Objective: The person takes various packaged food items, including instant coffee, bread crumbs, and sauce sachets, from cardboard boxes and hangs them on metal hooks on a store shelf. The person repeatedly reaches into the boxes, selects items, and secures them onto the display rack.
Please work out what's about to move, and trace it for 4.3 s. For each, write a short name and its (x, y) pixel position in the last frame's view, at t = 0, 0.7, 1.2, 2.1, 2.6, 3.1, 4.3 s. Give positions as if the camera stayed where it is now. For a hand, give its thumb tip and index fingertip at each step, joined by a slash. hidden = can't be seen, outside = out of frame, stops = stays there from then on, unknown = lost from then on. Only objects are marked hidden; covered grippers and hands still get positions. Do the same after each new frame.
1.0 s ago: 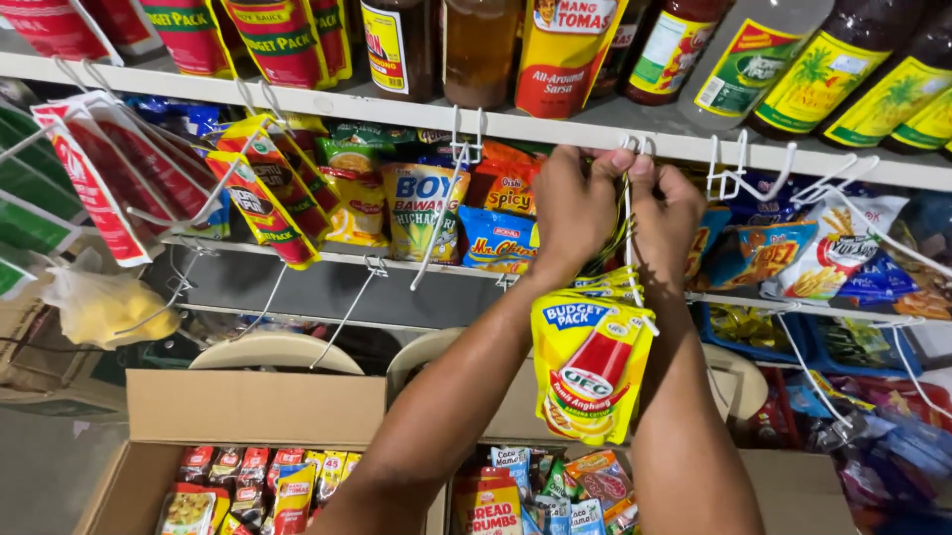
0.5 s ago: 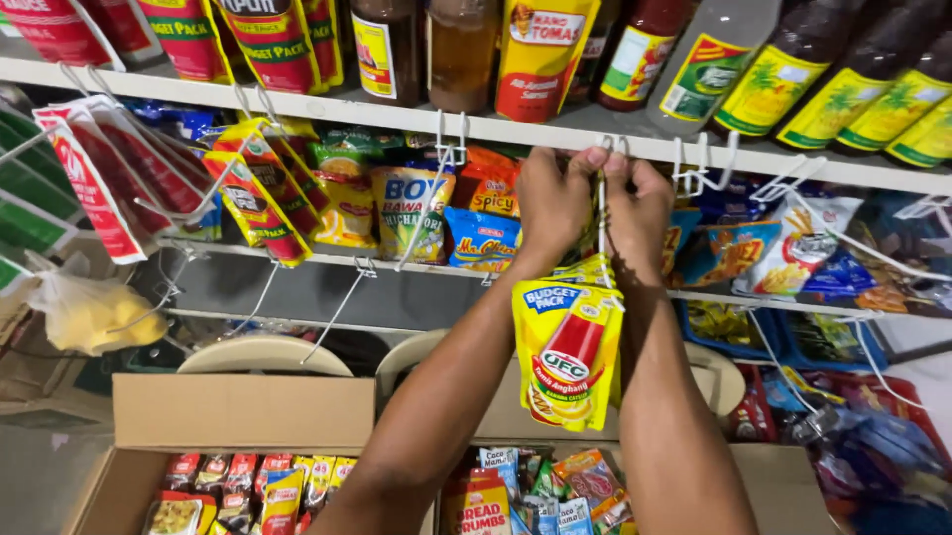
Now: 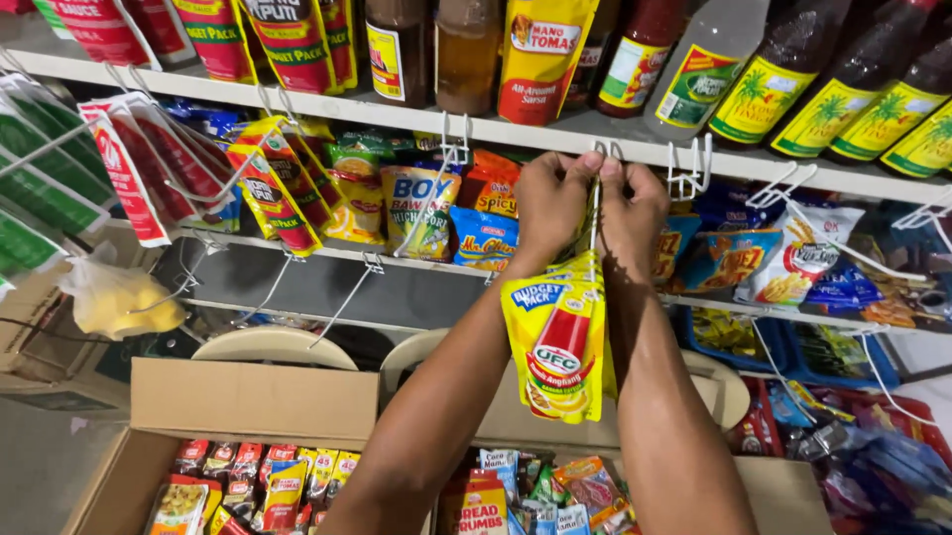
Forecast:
white wire hook with yellow UFC ketchup pouches: (564, 309) (567, 311) (565, 317) (581, 309) (581, 308) (594, 312) (583, 309)
left hand: (593, 154)/(583, 172) (589, 153)/(576, 161) (584, 156)/(571, 170) (609, 156)/(578, 169) (606, 161)/(583, 168) (521, 293)/(518, 265) (588, 164)/(585, 154)
right hand: (610, 159)/(605, 189) (604, 158)/(600, 188) (596, 165)/(590, 182) (620, 157)/(602, 182) (623, 163)/(605, 181) (668, 305)/(664, 300) (629, 279)/(626, 269)

